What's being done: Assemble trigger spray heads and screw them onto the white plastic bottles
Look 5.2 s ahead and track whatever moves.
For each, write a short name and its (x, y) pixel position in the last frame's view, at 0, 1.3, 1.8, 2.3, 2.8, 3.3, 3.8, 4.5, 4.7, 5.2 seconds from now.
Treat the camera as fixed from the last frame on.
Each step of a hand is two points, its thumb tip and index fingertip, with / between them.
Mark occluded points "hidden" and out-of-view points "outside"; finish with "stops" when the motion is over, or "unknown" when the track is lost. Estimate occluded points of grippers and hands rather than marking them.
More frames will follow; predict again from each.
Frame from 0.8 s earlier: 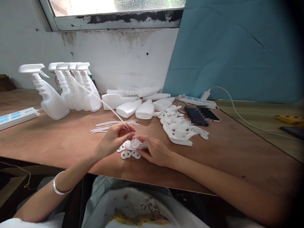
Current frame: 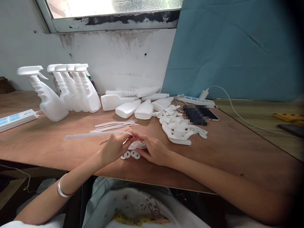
white trigger spray head: (136, 145) (136, 145) (141, 142) (137, 141) (139, 142) (128, 131) (106, 118) (93, 116) stops
thin white dip tube: (97, 134) (93, 140) (154, 182) (120, 101) (122, 102) (114, 93) (119, 72) (131, 98) stops
white plastic bottle: (144, 111) (144, 111) (144, 111) (144, 111) (144, 111) (144, 111) (140, 109) (209, 64) stops
left hand: (135, 137)/(137, 139) (135, 138)/(138, 141) (141, 150)/(142, 155) (139, 135)/(137, 137) (140, 137)/(139, 138) (127, 123)/(125, 120) (113, 112)/(107, 105) (102, 107)/(100, 111) stops
right hand: (138, 149)/(136, 138) (137, 147)/(136, 139) (141, 144)/(137, 142) (139, 145)/(136, 136) (139, 144)/(137, 136) (147, 120)/(140, 113) (145, 113)/(139, 110) (250, 53)/(241, 53) (250, 54)/(239, 52) (248, 52)/(238, 53)

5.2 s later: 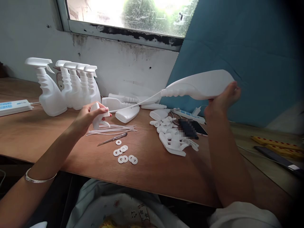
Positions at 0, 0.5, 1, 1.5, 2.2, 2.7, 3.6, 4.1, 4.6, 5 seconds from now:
white trigger spray head: (99, 115) (99, 115) (110, 121) (105, 126) (97, 117) stops
white plastic bottle: (203, 85) (204, 85) (156, 93) (151, 120) (145, 129) (138, 135) (139, 134) (139, 130) (139, 132) (139, 128)
left hand: (110, 108)/(106, 112) (110, 109)/(106, 112) (114, 110)/(117, 114) (115, 118)/(116, 121) (105, 114)/(105, 114) (104, 111)/(102, 115) (107, 114)/(102, 118) (106, 114)/(102, 118) (107, 114)/(103, 118) (105, 112)/(102, 117)
right hand: (235, 83)/(228, 83) (238, 84)/(231, 83) (189, 86)/(185, 89) unknown

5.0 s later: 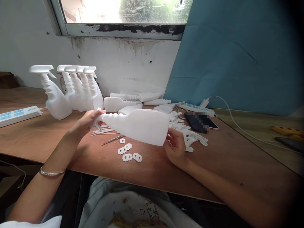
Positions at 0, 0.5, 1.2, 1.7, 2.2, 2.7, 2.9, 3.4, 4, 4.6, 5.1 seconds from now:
right hand: (162, 140)/(167, 130) (159, 138)/(164, 135) (168, 136)/(167, 125) (158, 141)/(167, 137) (160, 139)/(165, 135) (164, 136)/(166, 128) (161, 137)/(165, 133) (161, 139)/(166, 138) (164, 137)/(162, 130) (160, 139)/(160, 132) (158, 138)/(160, 138)

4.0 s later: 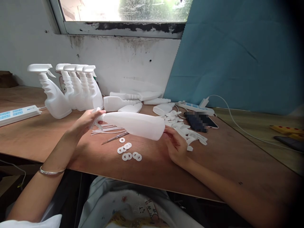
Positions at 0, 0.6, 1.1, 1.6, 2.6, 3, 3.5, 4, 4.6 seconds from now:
white trigger spray head: (97, 117) (96, 121) (98, 117) (99, 114) (93, 112) (91, 112) (98, 108) (91, 108) (83, 108)
white plastic bottle: (138, 125) (138, 125) (137, 127) (140, 132) (134, 136) (134, 136) (136, 142) (132, 152) (132, 155)
left hand: (106, 112)/(104, 115) (107, 114)/(105, 118) (109, 115)/(105, 118) (111, 118)/(106, 117) (101, 114)/(96, 116) (100, 113)/(93, 116) (103, 106)/(103, 103) (104, 110)/(104, 109) (113, 121)/(111, 113)
right hand: (164, 136)/(162, 129) (159, 138)/(159, 131) (157, 137)/(160, 137) (163, 132)/(168, 143) (153, 143)/(159, 146) (154, 141)/(160, 144) (152, 167)/(152, 168) (145, 187)/(142, 187) (143, 193)/(140, 192)

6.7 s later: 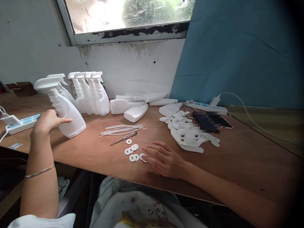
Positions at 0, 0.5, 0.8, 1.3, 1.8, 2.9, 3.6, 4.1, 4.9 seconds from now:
white trigger spray head: (47, 85) (61, 79) (62, 79) (67, 79) stops
white plastic bottle: (69, 118) (74, 108) (75, 108) (80, 108) stops
white trigger spray head: (190, 146) (190, 146) (190, 146) (190, 146) (191, 139) (151, 151) (154, 152) (154, 153) (150, 153)
white ring washer: (132, 158) (132, 158) (132, 158) (132, 158) (132, 158) (133, 158) (150, 149) stops
left hand: (74, 120)/(60, 118) (84, 111)/(69, 111) (83, 109)/(70, 107) (114, 126)/(109, 120) (132, 157)/(133, 154) (135, 156)/(132, 161) (152, 148)/(147, 150) (150, 148)/(149, 148) (147, 157)/(146, 152)
right hand: (150, 163)/(144, 158) (151, 161)/(144, 158) (151, 161)/(143, 157) (166, 139)/(162, 131) (187, 142)/(183, 136) (153, 154)/(153, 146) (154, 154)/(152, 149) (154, 156)/(151, 148) (151, 159)/(151, 153)

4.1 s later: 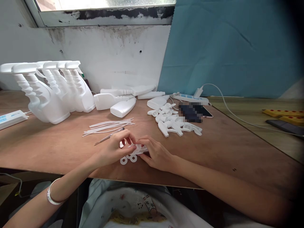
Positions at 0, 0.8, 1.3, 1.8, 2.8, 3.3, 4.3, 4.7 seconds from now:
left hand: (136, 145)/(135, 145) (133, 154)/(132, 149) (134, 151)/(134, 151) (132, 148)/(133, 150) (137, 152)/(133, 147) (123, 136)/(122, 133) (99, 133)/(100, 136) (102, 127)/(103, 129)
right hand: (140, 152)/(137, 144) (137, 156)/(137, 149) (138, 155)/(137, 152) (138, 153)/(135, 150) (138, 153)/(138, 144) (138, 151)/(138, 142) stops

